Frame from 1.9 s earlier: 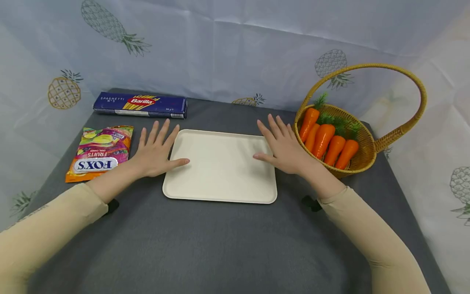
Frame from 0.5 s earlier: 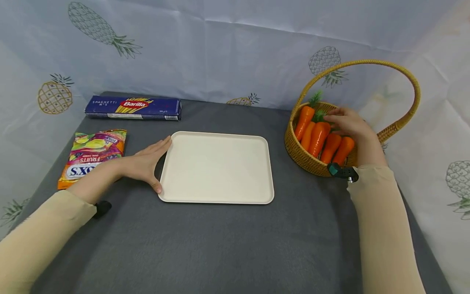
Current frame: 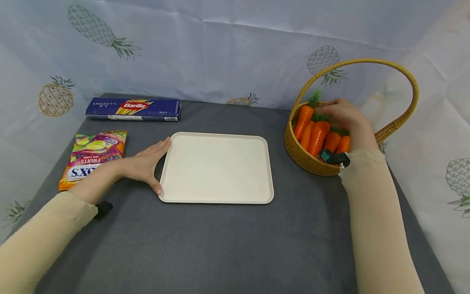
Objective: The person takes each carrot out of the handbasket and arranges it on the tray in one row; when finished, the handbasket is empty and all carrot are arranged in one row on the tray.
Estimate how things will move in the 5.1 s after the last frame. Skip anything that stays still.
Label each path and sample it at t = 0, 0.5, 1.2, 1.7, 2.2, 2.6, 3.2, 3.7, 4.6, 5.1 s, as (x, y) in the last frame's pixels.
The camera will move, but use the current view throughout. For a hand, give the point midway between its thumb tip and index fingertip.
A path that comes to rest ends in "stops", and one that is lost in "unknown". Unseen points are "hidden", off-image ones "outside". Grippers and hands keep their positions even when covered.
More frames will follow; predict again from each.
orange carrot with green top: (303, 121) (303, 121) (303, 121) (307, 116) (311, 111) (314, 108) (311, 114) (294, 129) (259, 142) (243, 149)
right hand: (322, 105) (314, 101) (307, 112) unknown

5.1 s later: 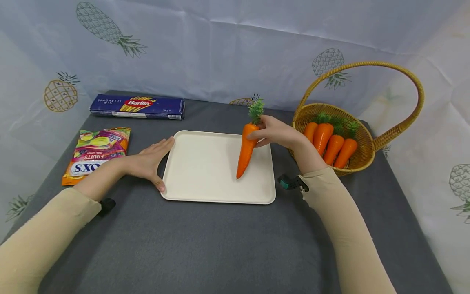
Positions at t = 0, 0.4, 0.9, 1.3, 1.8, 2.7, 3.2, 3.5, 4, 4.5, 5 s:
orange carrot with green top: (247, 149) (234, 154) (221, 155) (207, 158) (194, 159) (179, 159) stops
right hand: (249, 129) (237, 129) (224, 131) (209, 135) (197, 139) (182, 141) (180, 145) stops

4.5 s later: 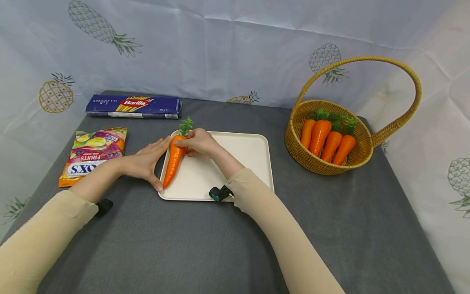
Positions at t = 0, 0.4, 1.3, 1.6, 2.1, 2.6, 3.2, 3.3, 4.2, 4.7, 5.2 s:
right hand: (177, 144) (180, 144) (190, 128) (196, 118) (214, 102) (243, 94) (288, 88) (296, 87) (334, 94) (336, 101) (334, 107)

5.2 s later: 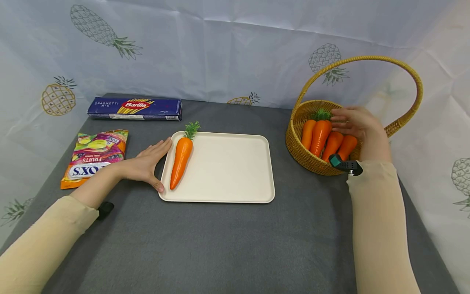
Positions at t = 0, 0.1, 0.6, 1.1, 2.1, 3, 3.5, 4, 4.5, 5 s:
orange carrot with green top: (320, 138) (320, 138) (320, 138) (319, 139) (322, 137) (318, 118) (299, 124) (283, 132) (268, 139) (247, 148)
right hand: (334, 107) (334, 109) (327, 118) (322, 126) (324, 124) (330, 96) (310, 105) (293, 110) (277, 120) (253, 129)

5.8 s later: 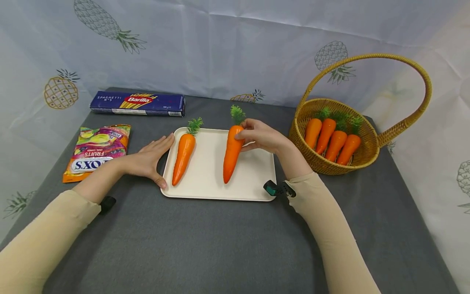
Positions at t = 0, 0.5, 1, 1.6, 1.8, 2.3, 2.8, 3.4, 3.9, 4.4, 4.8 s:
orange carrot with green top: (233, 151) (222, 154) (211, 157) (202, 159) (200, 159) (198, 159) stops

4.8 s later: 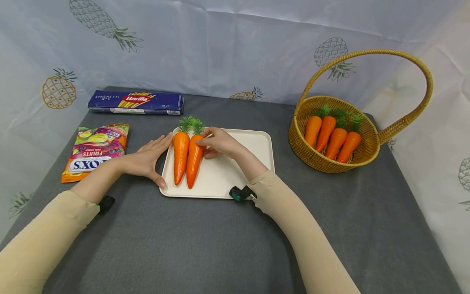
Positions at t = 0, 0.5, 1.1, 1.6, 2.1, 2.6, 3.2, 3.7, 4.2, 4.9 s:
right hand: (197, 140) (199, 138) (205, 134) (213, 126) (231, 114) (249, 103) (271, 95) (290, 94) (308, 93) (321, 97)

